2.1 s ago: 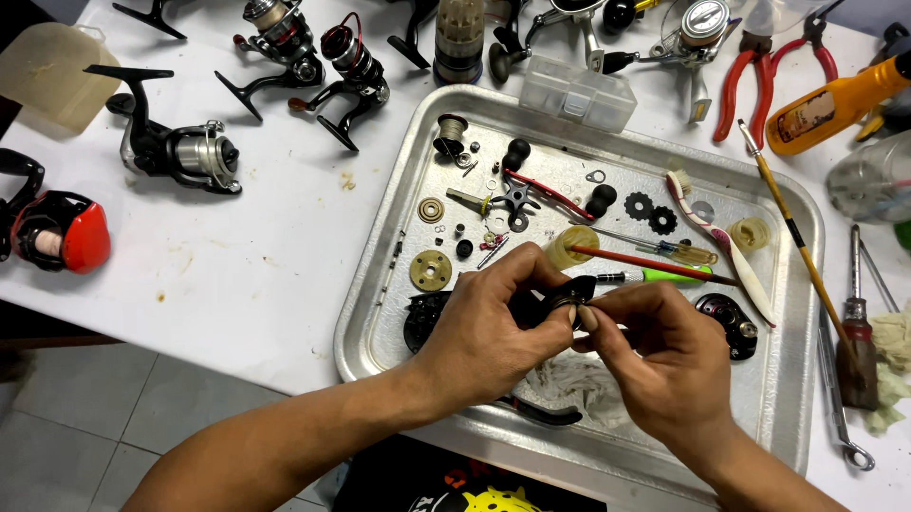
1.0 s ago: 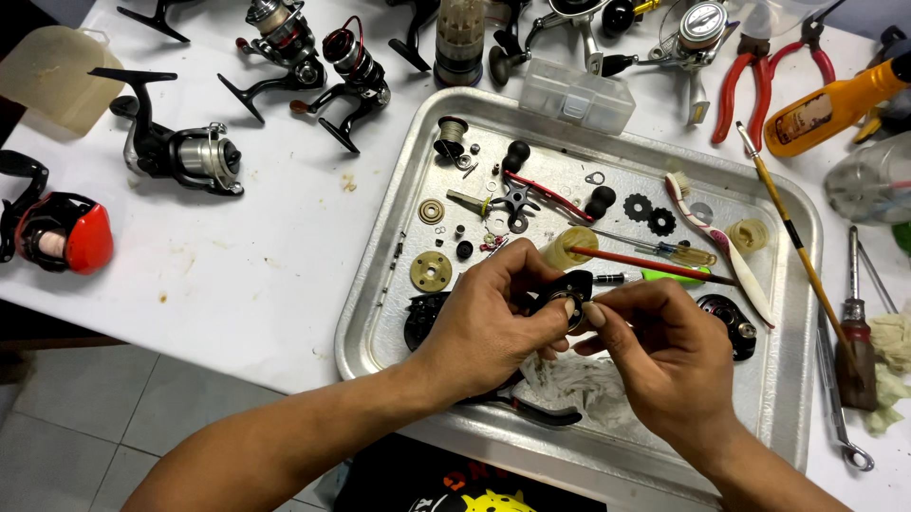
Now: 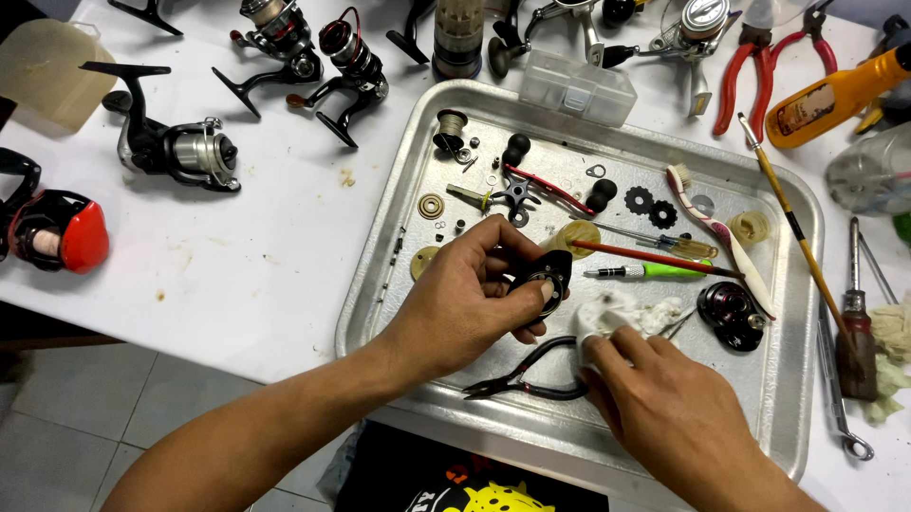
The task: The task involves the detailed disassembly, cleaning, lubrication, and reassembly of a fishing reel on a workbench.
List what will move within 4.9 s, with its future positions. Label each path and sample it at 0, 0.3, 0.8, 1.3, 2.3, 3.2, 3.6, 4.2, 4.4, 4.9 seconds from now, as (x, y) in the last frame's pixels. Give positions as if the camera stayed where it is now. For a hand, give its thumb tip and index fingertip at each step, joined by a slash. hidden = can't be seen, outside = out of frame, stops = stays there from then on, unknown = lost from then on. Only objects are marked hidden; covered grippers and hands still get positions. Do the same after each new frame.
black reel side cover: (545, 283) (547, 292) (519, 281) (531, 329) (561, 326) (524, 294) (526, 298) (521, 298) (522, 299) (526, 310)
black-handled needle-nose pliers: (524, 380) (511, 381) (565, 374) (666, 332) (626, 344) (561, 317) (558, 318) (554, 321) stops
stained white rag: (623, 324) (696, 322) stops
metal tweezers: (675, 324) (696, 323) stops
left hand: (550, 288)/(533, 268) (547, 303)/(577, 253) (535, 277)/(540, 236) (553, 337)/(572, 334) (578, 345)/(591, 262) (530, 299)/(534, 263) (532, 306)/(535, 268) (527, 303)/(533, 271) (525, 304)/(535, 272) (525, 310)/(537, 283)
right hand: (582, 377)/(600, 360) (543, 403)/(521, 354) (584, 400)/(570, 351) (653, 338)/(634, 345) (617, 368)/(627, 332) (599, 384)/(580, 336) (589, 385)/(580, 337) (585, 378)/(580, 348) (597, 372)/(588, 351) (601, 359)/(588, 340)

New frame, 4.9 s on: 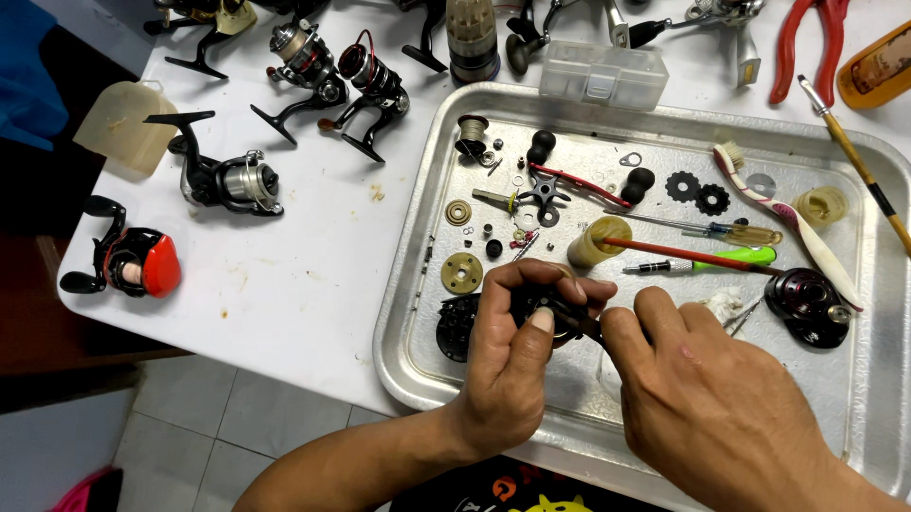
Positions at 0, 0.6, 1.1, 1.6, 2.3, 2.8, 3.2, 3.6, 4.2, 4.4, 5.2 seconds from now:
black reel side cover: (545, 313) (550, 317) (552, 328) (552, 329) (556, 343) (556, 349) stops
black-handled needle-nose pliers: (588, 327) (591, 337) (594, 351) (600, 358) (623, 389) (630, 400) (630, 402) (631, 403) (629, 404) (629, 405) (621, 404)
left hand: (543, 314)/(557, 284) (548, 319)/(562, 291) (553, 322)/(553, 303) (554, 327)/(552, 308) (560, 344)/(557, 311) (559, 358)/(563, 320) (562, 353)/(560, 320) (567, 357)/(566, 324) (569, 351)/(570, 325) (568, 358)/(571, 325) (565, 357)/(567, 327)
right hand: (641, 360)/(625, 339) (638, 376)/(623, 346) (649, 393)/(631, 369) (638, 424)/(620, 365) (654, 456)/(609, 397) (664, 466)/(653, 438) (662, 459)/(631, 444) (648, 465)/(648, 457) (661, 474)/(656, 456) (658, 477)/(653, 454) (651, 476)/(644, 448)

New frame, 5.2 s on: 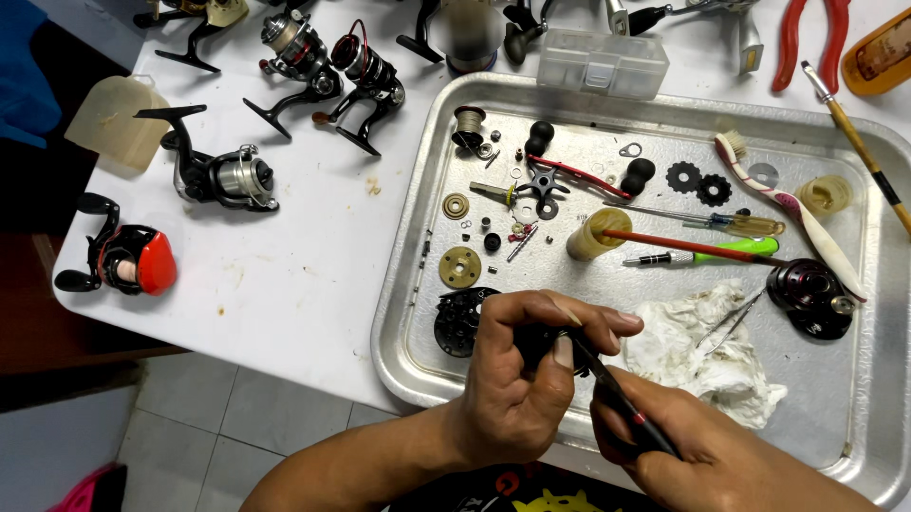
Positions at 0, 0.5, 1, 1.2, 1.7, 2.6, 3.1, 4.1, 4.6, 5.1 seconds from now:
black reel side cover: (552, 347) (552, 335) (546, 323) (550, 322) (538, 323) (601, 339) (619, 320) (589, 348) (595, 354) (597, 361)
black-handled needle-nose pliers: (621, 400) (653, 407) (679, 336) (677, 332) (676, 337) (684, 338) stops
orange oil bottle with black nozzle: (880, 58) (880, 58) (880, 58) (880, 58) (880, 58) (880, 58) (880, 58) outside outside (728, 317)
left hand: (562, 354)/(564, 324) (553, 329)/(547, 301) (550, 316)/(541, 262) (559, 306)/(550, 253) (508, 291)/(532, 241) (584, 350)/(605, 270) (574, 311)/(617, 277) (559, 418)/(598, 291) (570, 423)/(610, 288) (574, 423)/(617, 296)
right hand: (651, 471)/(643, 443) (660, 472)/(669, 445) (681, 378)/(690, 339) (678, 366)/(690, 326) (672, 363)/(686, 309) (598, 370)/(624, 313) (624, 375)/(647, 276) (898, 19)/outside outside (761, 339)/(744, 280)

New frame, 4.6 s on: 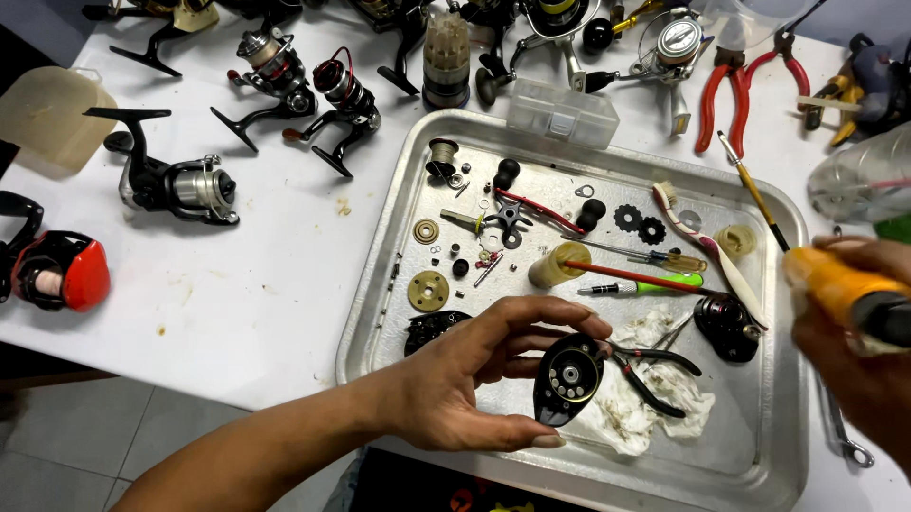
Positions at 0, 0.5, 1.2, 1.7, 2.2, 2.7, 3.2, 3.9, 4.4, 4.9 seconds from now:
black reel side cover: (568, 380) (569, 386) (567, 390) (562, 384) (557, 368) (560, 364) (559, 361) (618, 185) (614, 189) (609, 190)
orange oil bottle with black nozzle: (843, 289) (703, 364) (690, 369) (785, 337) (839, 105) (830, 111) stops
long yellow paintbrush: (769, 220) (769, 220) (769, 220) (769, 220) (769, 220) (769, 220) (771, 240) (855, 137) (827, 147) (851, 199)
left hand: (544, 445)/(581, 319) (548, 445)/(587, 326) (548, 450)/(586, 322) (538, 446)/(573, 319) (540, 430)/(558, 308) (549, 427)/(563, 312) (550, 424)/(568, 305) (608, 237)/(643, 109) (602, 239)/(637, 120) (599, 240)/(633, 121)
right hand: (807, 296)/(839, 246) (697, 366)/(683, 314) (689, 362)/(664, 316) (733, 344)/(747, 301) (822, 86)/(854, 71) (802, 148)/(909, 113) (788, 274)/(807, 286) (875, 130)/(856, 120) (811, 145)/(812, 138) (755, 181)/(760, 207)

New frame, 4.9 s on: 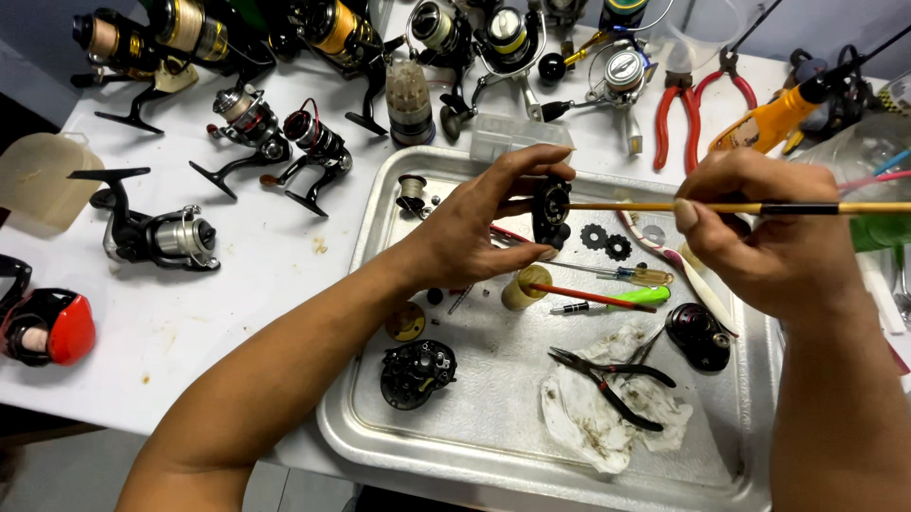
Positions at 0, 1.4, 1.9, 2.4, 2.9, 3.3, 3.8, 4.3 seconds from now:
black reel side cover: (551, 212) (554, 202) (543, 198) (534, 192) (526, 185) (499, 180) stops
long yellow paintbrush: (754, 208) (798, 197) (791, 205) (772, 178) (766, 159) (748, 204) (735, 200) (726, 167)
left hand: (550, 258)/(562, 149) (547, 239)/(549, 169) (539, 231)/(536, 173) (533, 223)/(527, 163) (516, 188)/(526, 161) (491, 144)/(518, 157) (488, 137)/(513, 162) (485, 136)/(511, 158)
right hand: (680, 195)/(690, 218) (671, 198)/(696, 226) (696, 184)/(729, 241) (712, 212)/(724, 196) (743, 172)/(732, 182) (696, 181)/(703, 222) (682, 197)/(702, 213) (693, 215)/(680, 175)

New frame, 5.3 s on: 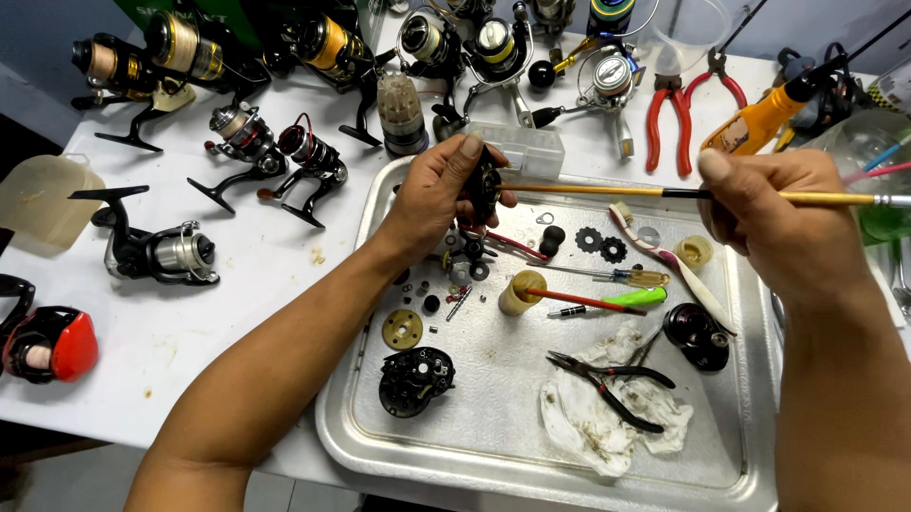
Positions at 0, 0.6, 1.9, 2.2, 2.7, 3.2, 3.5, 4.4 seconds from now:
long yellow paintbrush: (702, 193) (700, 192) (699, 183) (693, 201) (693, 185) (686, 177) (687, 178) (689, 169)
right hand: (706, 166)/(724, 225) (717, 177)/(700, 193) (689, 207)/(691, 181) (682, 218)/(667, 175) (702, 165)/(696, 205) (692, 185)/(684, 184) (694, 147)/(703, 212) (686, 197)/(680, 183)

